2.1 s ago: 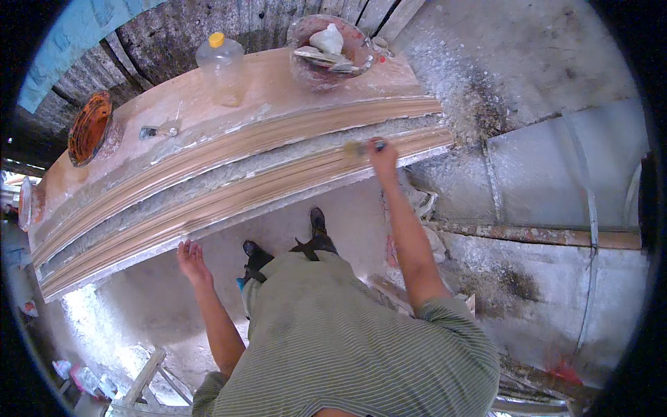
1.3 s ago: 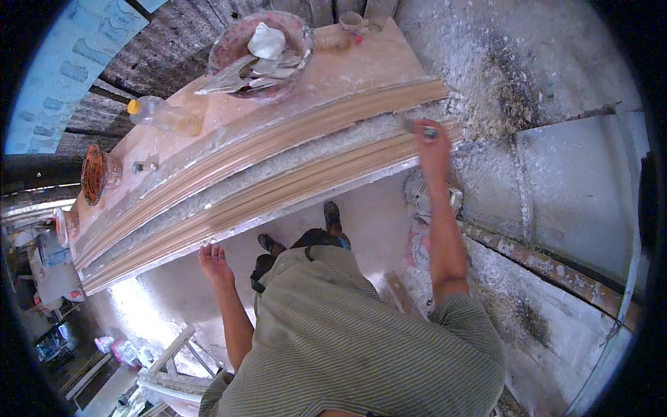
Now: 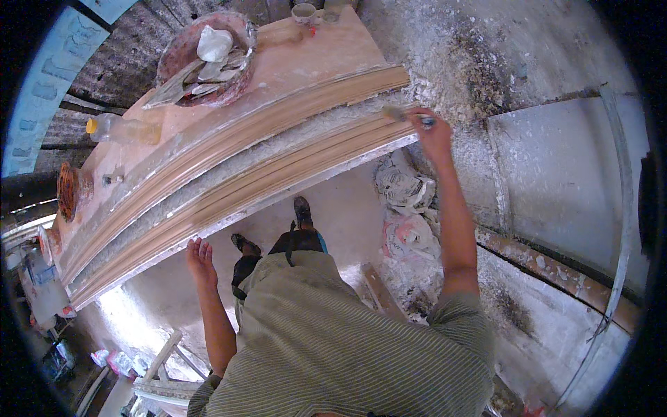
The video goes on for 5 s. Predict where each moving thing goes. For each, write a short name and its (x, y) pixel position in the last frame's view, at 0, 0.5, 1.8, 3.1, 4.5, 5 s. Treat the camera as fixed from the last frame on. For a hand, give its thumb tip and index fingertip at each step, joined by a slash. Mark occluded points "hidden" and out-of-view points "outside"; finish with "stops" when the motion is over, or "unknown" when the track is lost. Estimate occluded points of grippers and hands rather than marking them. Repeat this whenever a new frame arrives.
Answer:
paintbrush with yellowish bristles: (406, 116) (446, 124) (77, 193) (87, 187) (48, 286) (52, 288)
left hand: (190, 246)/(193, 239) (197, 248)/(197, 245) (114, 285)/(116, 272) (83, 208)/(87, 207) (96, 286)/(98, 282) (112, 299)/(112, 296)
right hand: (416, 117)/(418, 114) (445, 127)/(450, 119) (82, 199)/(88, 192) (87, 186)/(89, 183) (53, 292)/(57, 292) (58, 301)/(64, 302)

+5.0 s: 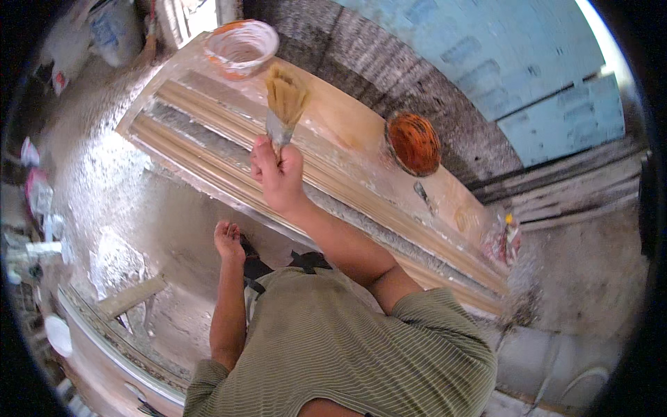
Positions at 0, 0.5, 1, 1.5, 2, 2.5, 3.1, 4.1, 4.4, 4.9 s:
paintbrush with yellowish bristles: (279, 125) (402, 247) (452, 296) (459, 239) (458, 239) (511, 290) (504, 305) (539, 297) (531, 270) (479, 240)
metal putty knife: (424, 197) (424, 197) (410, 194) (343, 232) (339, 308) (404, 326) (441, 336) (457, 307) (445, 319) (426, 387)
left hand: (220, 224)/(223, 221) (301, 219)/(300, 213) (419, 205)/(425, 200) (333, 239)/(326, 234) (348, 312)/(340, 307) (409, 331)/(405, 327) (445, 335)/(442, 334) (462, 307)/(459, 303) (450, 318)/(447, 316) (429, 392)/(430, 389)
right hand: (250, 147)/(250, 167) (396, 258)/(393, 256) (443, 292)/(438, 300) (446, 239)/(444, 245) (442, 251)/(435, 262) (497, 292)/(488, 297) (504, 312)/(503, 314) (528, 299)/(526, 301) (524, 279)/(522, 280) (465, 248)/(465, 251)

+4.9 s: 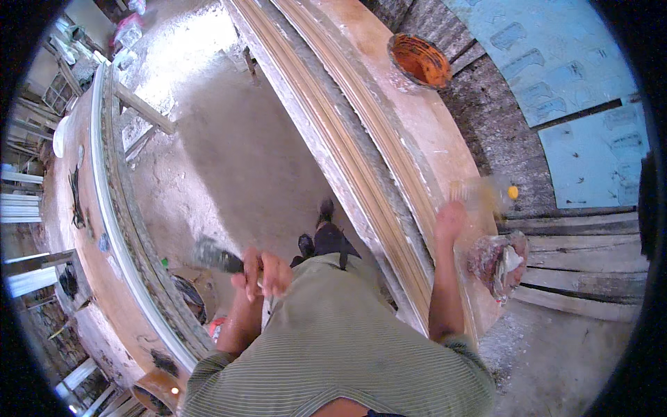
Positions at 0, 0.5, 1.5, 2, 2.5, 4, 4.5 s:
paintbrush with yellowish bristles: (464, 196) (378, 53) outside outside outside (422, 231) (387, 126)
metal putty knife: (238, 266) (227, 5) outside outside (195, 6) (284, 13) (280, 22)
left hand: (236, 283)/(250, 298) outside outside outside (198, 7)/(201, 9) (282, 17)/(288, 20) (277, 26)/(284, 28)
right hand: (442, 196)/(441, 202) (369, 60)/(370, 74) outside/(288, 7) outside outside/(324, 6) (414, 234)/(416, 243) (393, 126)/(392, 132)

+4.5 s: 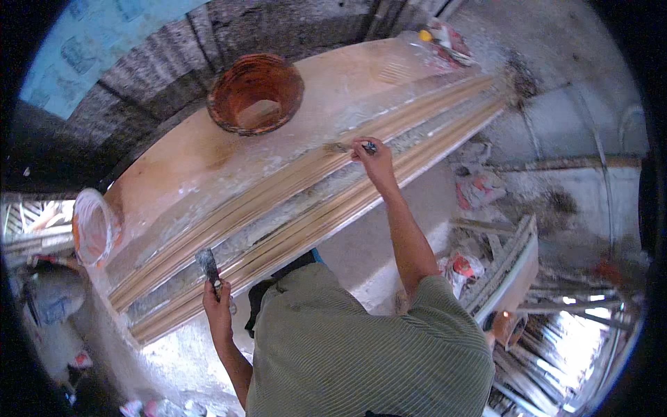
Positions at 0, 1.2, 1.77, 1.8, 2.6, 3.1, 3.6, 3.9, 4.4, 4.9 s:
paintbrush with yellowish bristles: (352, 147) (424, 102) (477, 84) (481, 86) (493, 87) (474, 87) (468, 86) (394, 104) (454, 95) (234, 194)
metal putty knife: (215, 278) (407, 174) (461, 179) (461, 176) (479, 105) (477, 104) (467, 132) (438, 163) (384, 232) (282, 279)
left hand: (227, 281)/(220, 271) (420, 174)/(407, 171) (466, 179)/(460, 175) (468, 177)/(462, 173) (486, 110)/(479, 106) (483, 109)/(477, 105) (474, 135)/(467, 134) (447, 166)/(437, 165) (396, 233)/(379, 234) (293, 282)/(282, 281)
right hand: (357, 142)/(356, 142) (436, 103)/(437, 100) (491, 85)/(490, 82) (491, 86)/(490, 83) (502, 93)/(500, 91) (474, 84)/(473, 85) (466, 82)/(465, 85) (394, 103)/(390, 103) (447, 91)/(450, 96) (228, 202)/(227, 199)

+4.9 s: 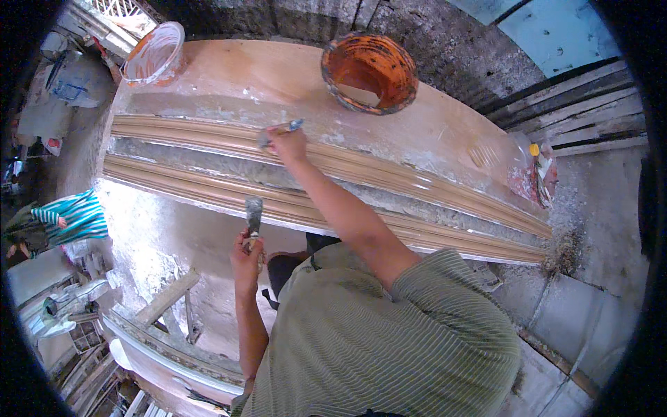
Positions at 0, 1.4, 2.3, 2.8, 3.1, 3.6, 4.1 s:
paintbrush with yellowish bristles: (279, 132) (217, 133) (181, 125) (142, 139) (185, 136) (173, 141) (228, 160)
metal putty knife: (253, 229) (112, 169) (96, 150) (92, 144) (95, 153) (96, 132) (134, 144)
left hand: (260, 240)/(253, 231) (112, 174)/(116, 172) (94, 154)/(98, 153) (91, 146)/(94, 145) (93, 154)/(97, 153) (94, 134)/(97, 136) (131, 144)/(135, 145)
right hand: (270, 133)/(271, 131) (207, 126)/(214, 131) (176, 118)/(184, 130) (138, 135)/(144, 136) (182, 136)/(186, 135) (171, 137)/(174, 134) (223, 160)/(230, 155)

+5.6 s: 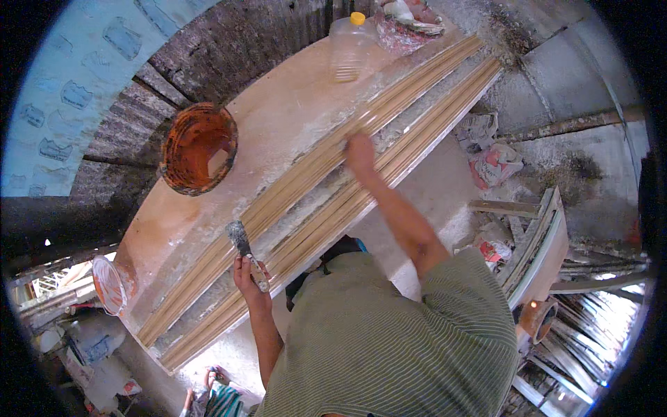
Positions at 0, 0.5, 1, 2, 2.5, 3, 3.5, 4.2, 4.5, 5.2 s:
paintbrush with yellowish bristles: (350, 144) (400, 97) (360, 125) (438, 65) (474, 39) (473, 48) (469, 54) (381, 117) (330, 151) (205, 283)
metal putty knife: (246, 253) (307, 223) (366, 246) (436, 84) (441, 84) (445, 78) (435, 116) (367, 218) (312, 289) (197, 357)
left hand: (245, 257)/(246, 254) (310, 227)/(303, 223) (367, 249)/(366, 248) (439, 84)/(437, 89) (444, 85)/(442, 88) (448, 79)/(444, 81) (441, 116)/(436, 119) (375, 222)/(365, 220) (314, 291)/(310, 288) (198, 360)/(200, 357)
right hand: (350, 149)/(348, 143) (397, 95)/(401, 95) (356, 125)/(358, 125) (435, 65)/(433, 67) (472, 39)/(475, 40) (468, 48)/(468, 49) (464, 48)/(469, 52) (372, 109)/(370, 107) (320, 156)/(318, 153) (198, 289)/(198, 286)

